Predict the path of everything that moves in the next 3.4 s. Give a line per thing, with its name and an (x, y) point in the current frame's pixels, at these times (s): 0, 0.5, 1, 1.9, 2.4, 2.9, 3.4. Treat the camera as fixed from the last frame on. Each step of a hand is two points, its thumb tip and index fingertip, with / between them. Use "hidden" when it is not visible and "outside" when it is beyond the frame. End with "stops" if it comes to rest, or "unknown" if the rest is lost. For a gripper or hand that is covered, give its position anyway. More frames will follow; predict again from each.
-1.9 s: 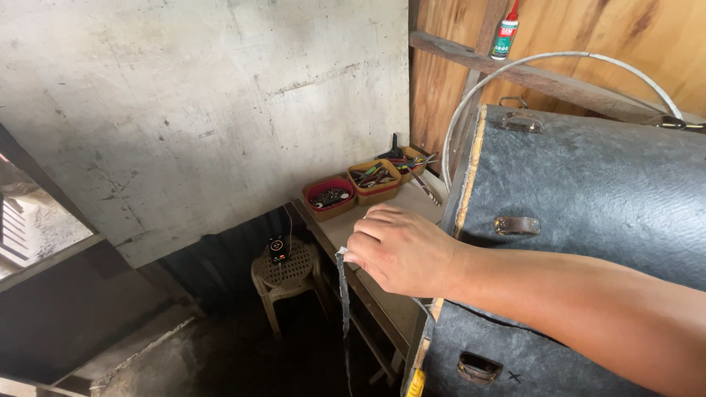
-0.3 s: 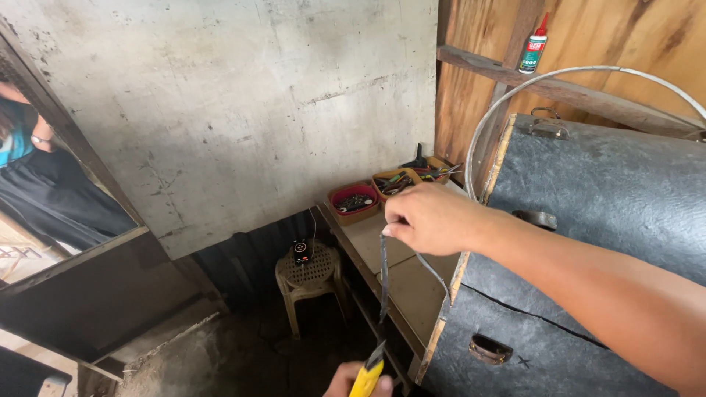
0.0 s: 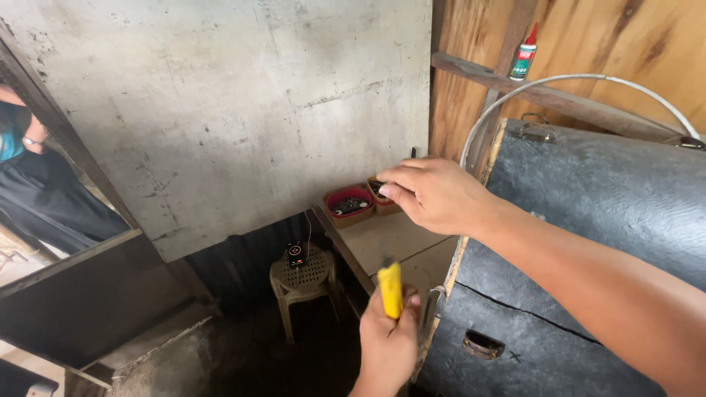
yellow utility knife: (389, 290) (406, 275) (397, 286) (406, 283) (408, 285) (407, 296) (406, 299)
left hand: (411, 303)/(420, 306) (439, 295)/(433, 294) (427, 304)/(422, 310) (436, 301)/(425, 308) (435, 302)/(425, 311) (436, 309)/(424, 318) (436, 311)/(424, 320)
right hand: (385, 192)/(384, 185) (466, 234)/(457, 212) (462, 261)/(452, 249) (448, 295)/(446, 263) stops

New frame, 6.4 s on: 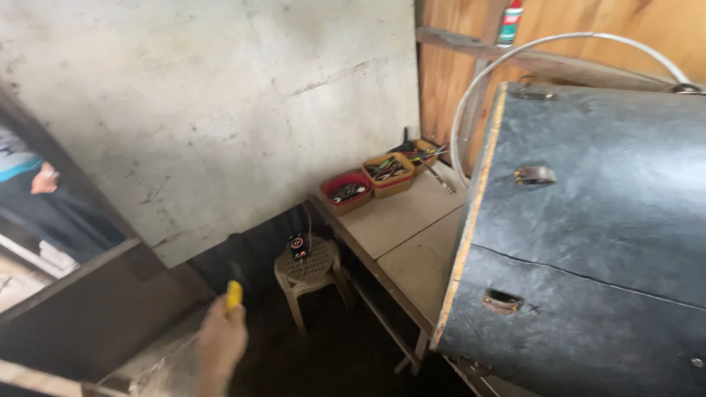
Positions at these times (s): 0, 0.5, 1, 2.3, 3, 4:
yellow utility knife: (234, 297) (569, 119) (554, 130) stops
long gray strip of drum covering: hidden hidden (407, 362) (326, 230) (288, 262) (308, 331)
left hand: (235, 305)/(228, 299) (535, 152)/(548, 118) (384, 194)/(410, 187) (330, 264)/(323, 263) (266, 234)/(294, 207) (326, 339)/(301, 305)

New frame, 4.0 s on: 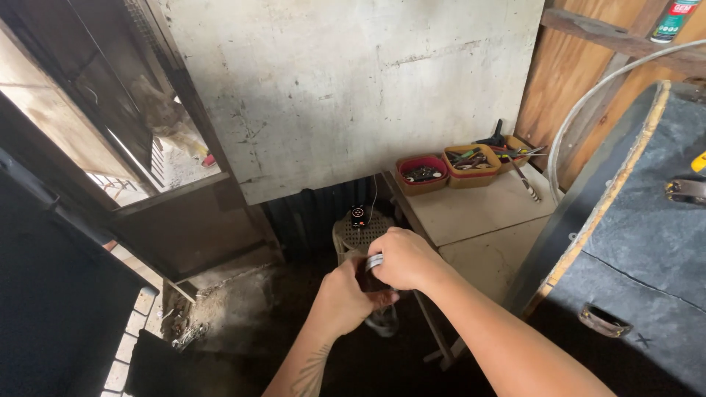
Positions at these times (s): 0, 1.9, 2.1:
left hand: (395, 298)/(375, 262) (468, 385)/(471, 365) (455, 342)/(458, 318)

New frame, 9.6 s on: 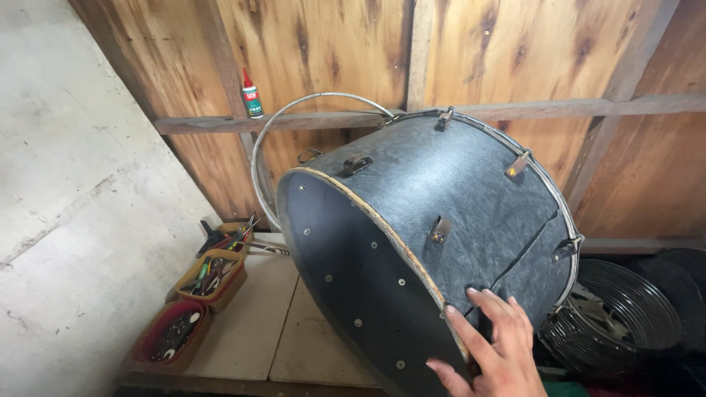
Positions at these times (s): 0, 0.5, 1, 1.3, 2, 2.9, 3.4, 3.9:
yellow utility knife: hidden (374, 358) (398, 311) (399, 314) (409, 336) (407, 332) (334, 294) (401, 320)
right hand: (430, 364)/(451, 314) (448, 365)/(464, 310) (443, 366)/(471, 318) (448, 359)/(468, 319) (448, 364)/(474, 322) (437, 320)/(488, 347) (430, 334)/(489, 352) (439, 343)/(477, 353)

